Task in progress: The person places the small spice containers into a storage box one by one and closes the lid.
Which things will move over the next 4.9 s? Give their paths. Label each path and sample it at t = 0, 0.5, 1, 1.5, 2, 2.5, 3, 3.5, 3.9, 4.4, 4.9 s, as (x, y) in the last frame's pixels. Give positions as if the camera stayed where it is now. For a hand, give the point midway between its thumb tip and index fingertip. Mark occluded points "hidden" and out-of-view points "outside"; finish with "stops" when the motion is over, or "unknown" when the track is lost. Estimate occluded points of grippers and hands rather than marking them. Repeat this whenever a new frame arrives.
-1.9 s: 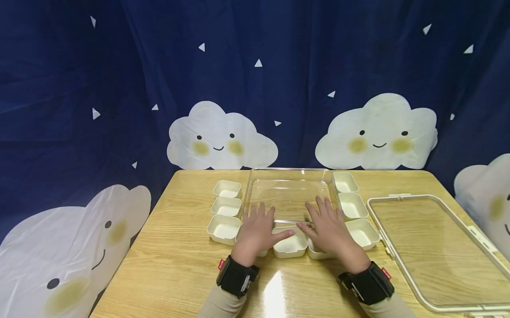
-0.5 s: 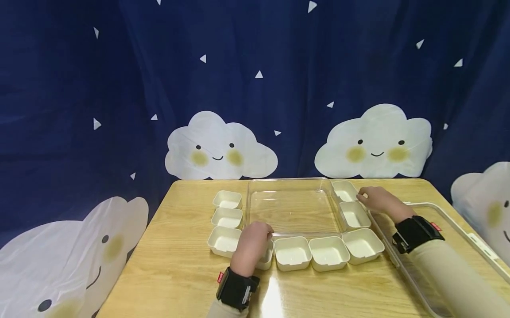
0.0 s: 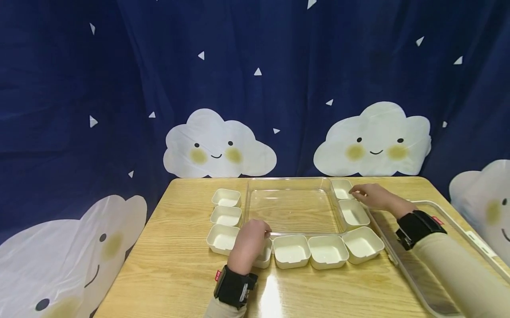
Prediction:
small cream plastic spice container: (343, 190) (349, 188) (349, 187) (350, 186) (355, 180) (347, 173) (330, 175) (309, 184) (294, 189) (279, 192) (271, 195)
right hand: (354, 195) (363, 192) (358, 193) (357, 190) (362, 183) (355, 174) (338, 176) (317, 185) (303, 189) (290, 193) (284, 200)

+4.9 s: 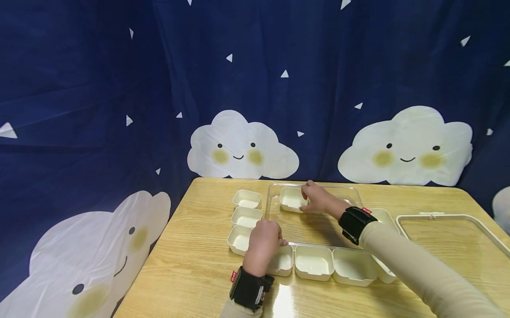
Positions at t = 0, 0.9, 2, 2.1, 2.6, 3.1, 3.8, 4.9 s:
small cream plastic spice container: (293, 199) (292, 198) (289, 198) (289, 198) (286, 198) stops
right hand: (306, 204) (305, 202) (305, 202) (305, 203) (302, 202) (298, 204) (297, 204) (331, 193)

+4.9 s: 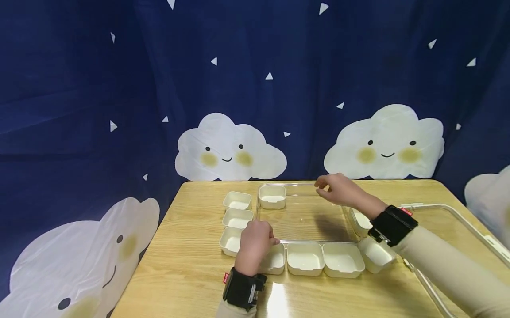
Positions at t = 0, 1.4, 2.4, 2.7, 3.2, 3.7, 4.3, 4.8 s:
small cream plastic spice container: (360, 223) (366, 218) (371, 217) (371, 217) (371, 217) (371, 215) (377, 208) (373, 195)
right hand: (318, 190) (371, 222) (380, 221) (379, 221) (378, 222) (378, 220) (385, 215) (382, 203)

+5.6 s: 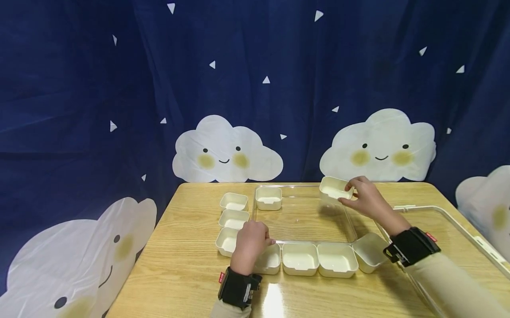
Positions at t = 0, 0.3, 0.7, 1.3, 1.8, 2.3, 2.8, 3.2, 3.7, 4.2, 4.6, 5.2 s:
small cream plastic spice container: (336, 190) (327, 191) (319, 193) (312, 194) (309, 196) (307, 195) (304, 197) (304, 198) (302, 198) (301, 198) stops
right hand: (346, 196) (336, 196) (328, 197) (321, 198) (318, 198) (315, 197) (313, 199) stops

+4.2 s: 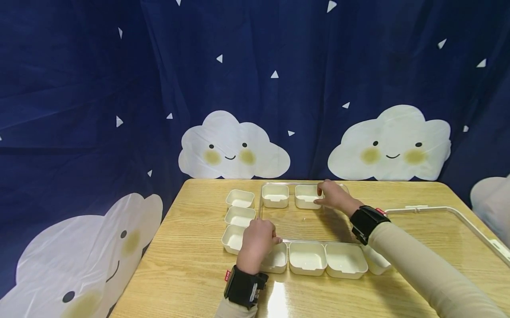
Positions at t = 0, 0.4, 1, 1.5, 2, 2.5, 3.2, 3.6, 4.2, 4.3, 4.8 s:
small cream plastic spice container: (376, 261) (376, 261) (376, 261) (376, 261) (376, 261) (376, 261) (376, 261) (376, 261) (387, 256) (388, 253) (383, 234)
right hand: (319, 199) (320, 201) (319, 200) (319, 200) (318, 199) (317, 199) (324, 194) (357, 209) (390, 239) (391, 238) (393, 230)

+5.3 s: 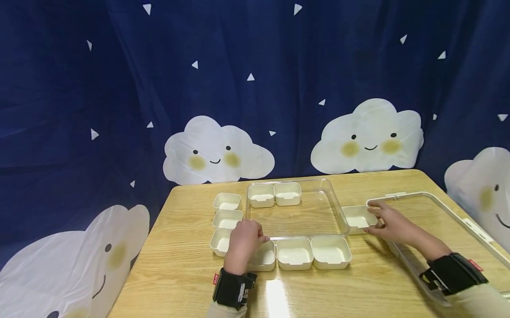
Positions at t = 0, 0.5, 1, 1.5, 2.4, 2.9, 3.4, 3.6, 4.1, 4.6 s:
small cream plastic spice container: (359, 219) (360, 220) (361, 217) (362, 206) (343, 192) (325, 189) (316, 188) (315, 189) (314, 191) (314, 195)
right hand: (367, 219) (369, 221) (371, 222) (374, 211) (355, 199) (337, 197) (327, 194) stops

